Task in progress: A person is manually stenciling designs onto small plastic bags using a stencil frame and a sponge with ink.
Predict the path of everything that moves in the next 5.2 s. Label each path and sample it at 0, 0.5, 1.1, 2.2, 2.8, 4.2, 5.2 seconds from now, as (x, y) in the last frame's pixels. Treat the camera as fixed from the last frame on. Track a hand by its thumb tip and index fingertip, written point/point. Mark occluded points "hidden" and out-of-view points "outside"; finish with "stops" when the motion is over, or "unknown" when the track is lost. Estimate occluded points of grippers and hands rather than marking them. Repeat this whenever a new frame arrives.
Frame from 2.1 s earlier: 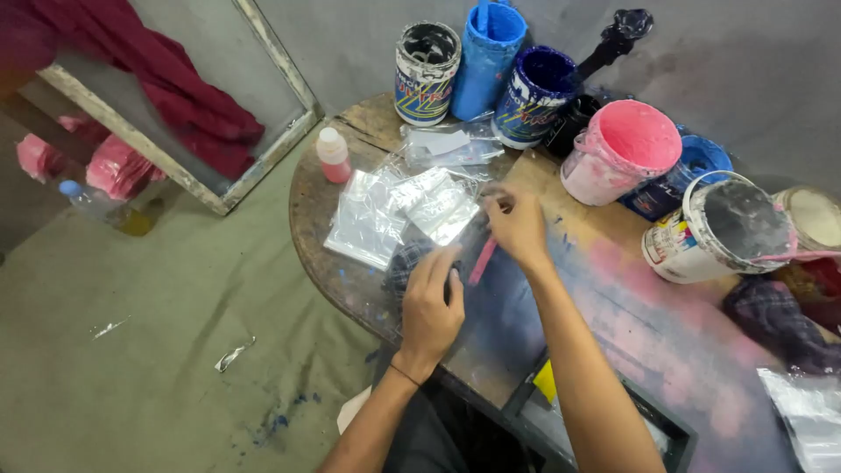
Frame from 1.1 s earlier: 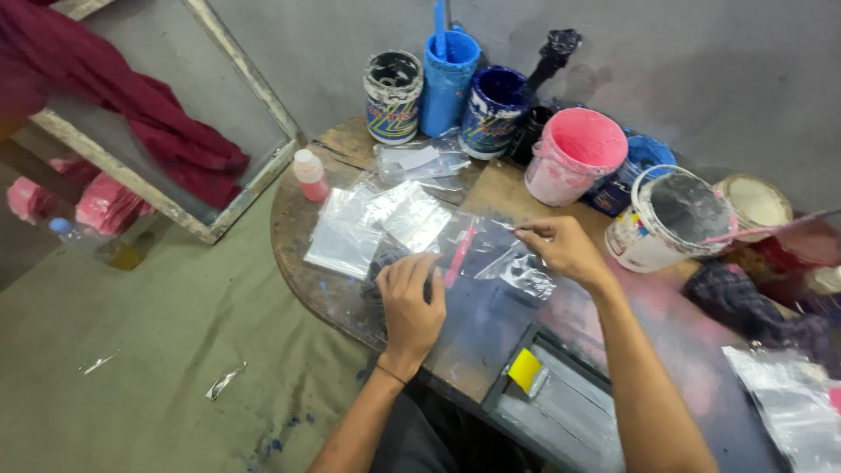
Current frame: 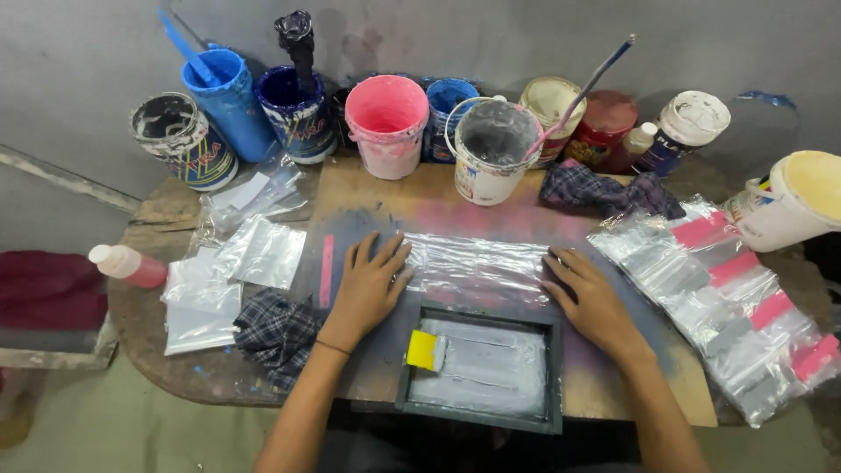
strip of clear plastic bags: (476, 269) (477, 268) (477, 263) (474, 244) (500, 262) (488, 269) (483, 282)
left hand: (408, 273)/(410, 247) (393, 264)/(391, 239) (393, 259)/(388, 258) (378, 255)/(391, 240) (418, 274)/(426, 254) (397, 270)/(404, 252) (389, 282)/(397, 266)
right hand: (549, 286)/(544, 259) (558, 286)/(555, 263) (495, 257)/(488, 248) (546, 245)/(538, 231) (571, 285)/(587, 252) (601, 281)/(590, 262) (579, 297)/(577, 279)

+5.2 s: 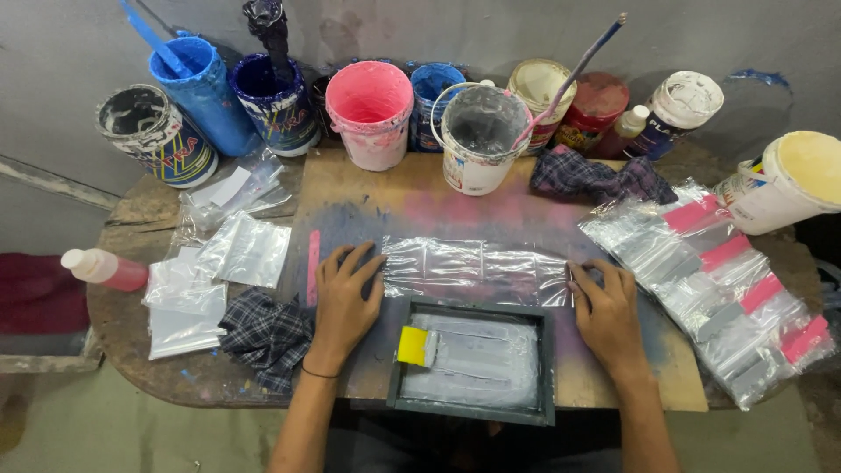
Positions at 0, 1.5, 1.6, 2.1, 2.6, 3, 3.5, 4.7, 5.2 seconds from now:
strip of clear plastic bags: (476, 272) (475, 267) (471, 265) (468, 269) (511, 270) stops
dark stencil frame with mesh screen: (473, 361) (473, 361) (473, 361) (474, 365) (423, 265) (408, 257) stops
small yellow ink sponge: (414, 346) (414, 346) (414, 346) (414, 346) (408, 210) (404, 205) (400, 204) (398, 201) (395, 230)
left hand: (379, 276)/(386, 259) (375, 273)/(383, 256) (375, 272)/(383, 255) (367, 270)/(376, 253) (335, 255)/(345, 239) (358, 260)/(352, 237) (356, 260)/(351, 234) (357, 260)/(356, 239) (357, 260)/(358, 240)
right hand: (573, 283)/(570, 265) (553, 278)/(545, 256) (513, 296)/(503, 280) (475, 313)/(466, 301) (463, 252)/(469, 242) (452, 252)/(460, 243) (447, 252)/(457, 242) (408, 205)/(407, 188) (411, 237)/(400, 230)

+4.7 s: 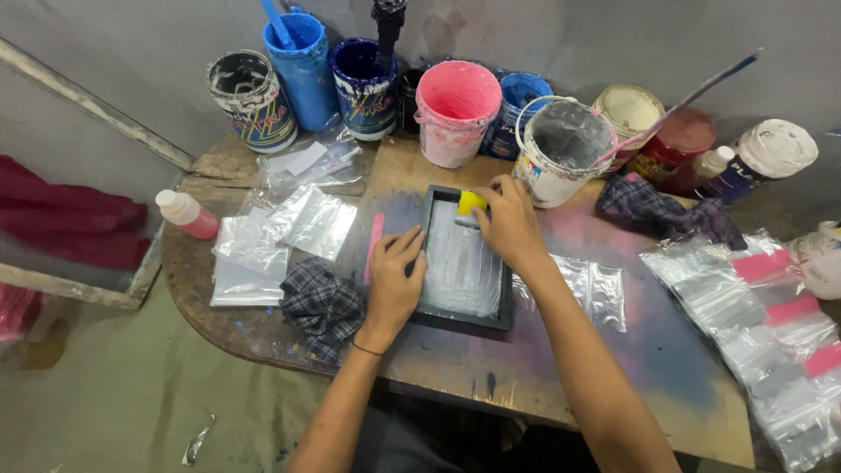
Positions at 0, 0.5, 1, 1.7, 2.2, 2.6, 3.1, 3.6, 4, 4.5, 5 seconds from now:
small yellow ink sponge: (470, 204) (464, 231) (461, 292) (460, 242) (467, 269) (465, 233) (460, 281) (458, 291) (480, 207) (480, 259) (469, 244)
left hand: (422, 252)/(424, 233) (422, 252)/(425, 234) (422, 252)/(425, 233) (422, 253)/(425, 232) (421, 254)/(426, 233) (421, 252)/(424, 233) (432, 218)/(426, 209) (433, 200)/(438, 179) stops
right hand: (476, 210)/(477, 193) (473, 240)/(464, 232) (480, 297)/(466, 291) (481, 247)/(465, 241) (484, 272)/(465, 271) (483, 238)/(468, 232) (480, 291)/(462, 284) (484, 306)/(464, 289) (495, 211)/(485, 207) (506, 272)/(486, 264) (483, 252)/(472, 248)

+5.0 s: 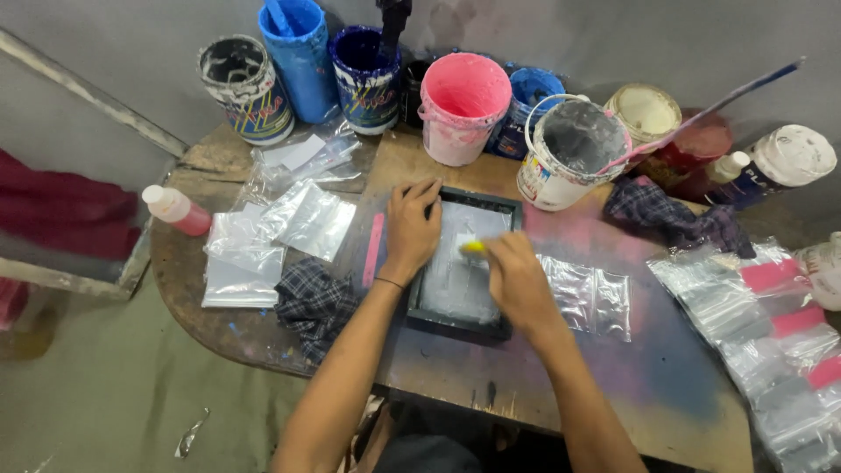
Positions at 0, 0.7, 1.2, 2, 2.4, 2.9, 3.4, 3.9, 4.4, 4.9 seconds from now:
small yellow ink sponge: (473, 247) (469, 281) (464, 222) (462, 233) (463, 262) (472, 221) (465, 272) (468, 234) (463, 282) (458, 220)
right hand: (487, 254)/(476, 249) (484, 288)/(474, 285) (482, 225)/(468, 223) (477, 235)/(466, 232) (474, 273)/(466, 266) (484, 229)/(479, 221) (488, 276)/(471, 272) (475, 241)/(471, 235) (478, 295)/(467, 289) (469, 227)/(463, 218)

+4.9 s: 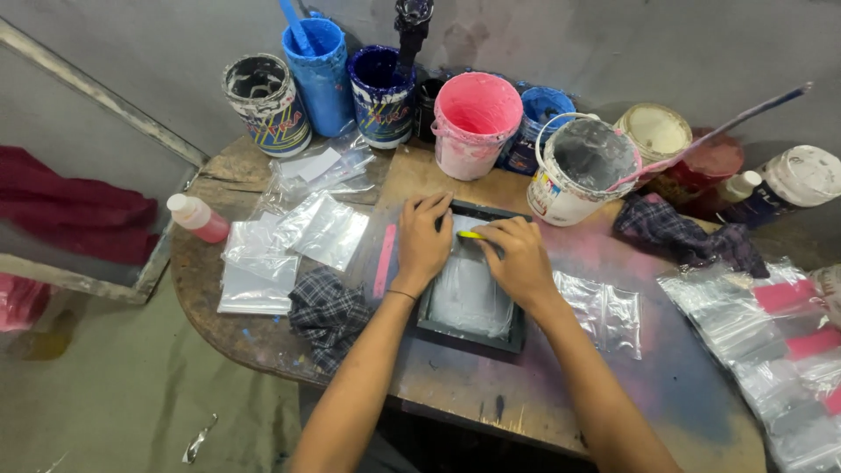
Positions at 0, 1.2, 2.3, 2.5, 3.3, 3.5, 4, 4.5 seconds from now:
small yellow ink sponge: (469, 235) (478, 253) (482, 262) (477, 300) (481, 244) (476, 226) (470, 308) (475, 246)
left hand: (450, 212)/(454, 194) (450, 211)/(453, 193) (450, 212)/(454, 194) (449, 213)/(453, 195) (445, 246)/(446, 215) stops
right hand: (480, 243)/(474, 234) (490, 263)/(484, 255) (501, 270)/(487, 265) (497, 309)/(479, 302) (490, 251)/(484, 243) (485, 229)/(478, 226) (489, 312)/(472, 309) (486, 251)/(476, 245)

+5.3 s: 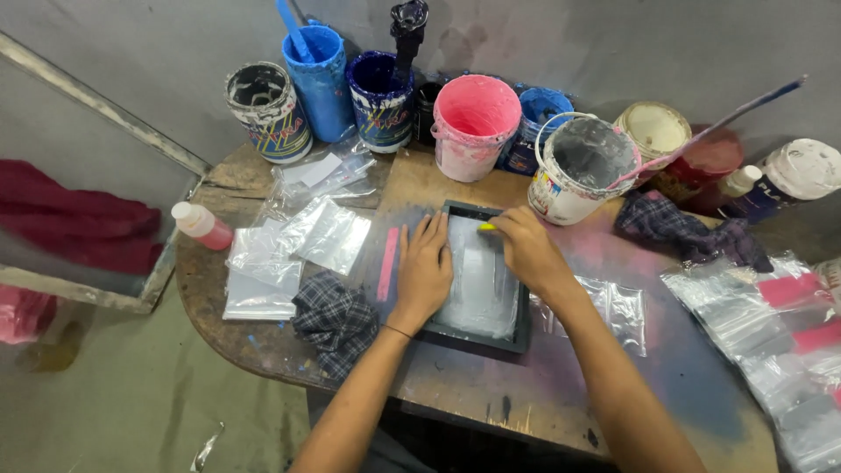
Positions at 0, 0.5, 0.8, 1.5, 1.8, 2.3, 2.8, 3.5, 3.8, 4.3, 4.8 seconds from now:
small yellow ink sponge: (486, 227) (485, 304) (482, 268) (467, 300) (481, 271) (474, 293) (480, 231) (469, 315) (483, 241) (487, 280) (481, 250)
right hand: (500, 230)/(488, 229) (505, 310)/(486, 304) (500, 275)/(487, 276) (482, 300)/(469, 300) (496, 273)/(484, 271) (492, 303)/(476, 298) (489, 237)/(479, 233) (484, 314)/(471, 314) (497, 244)/(484, 243) (501, 282)/(489, 280) (491, 254)/(483, 252)

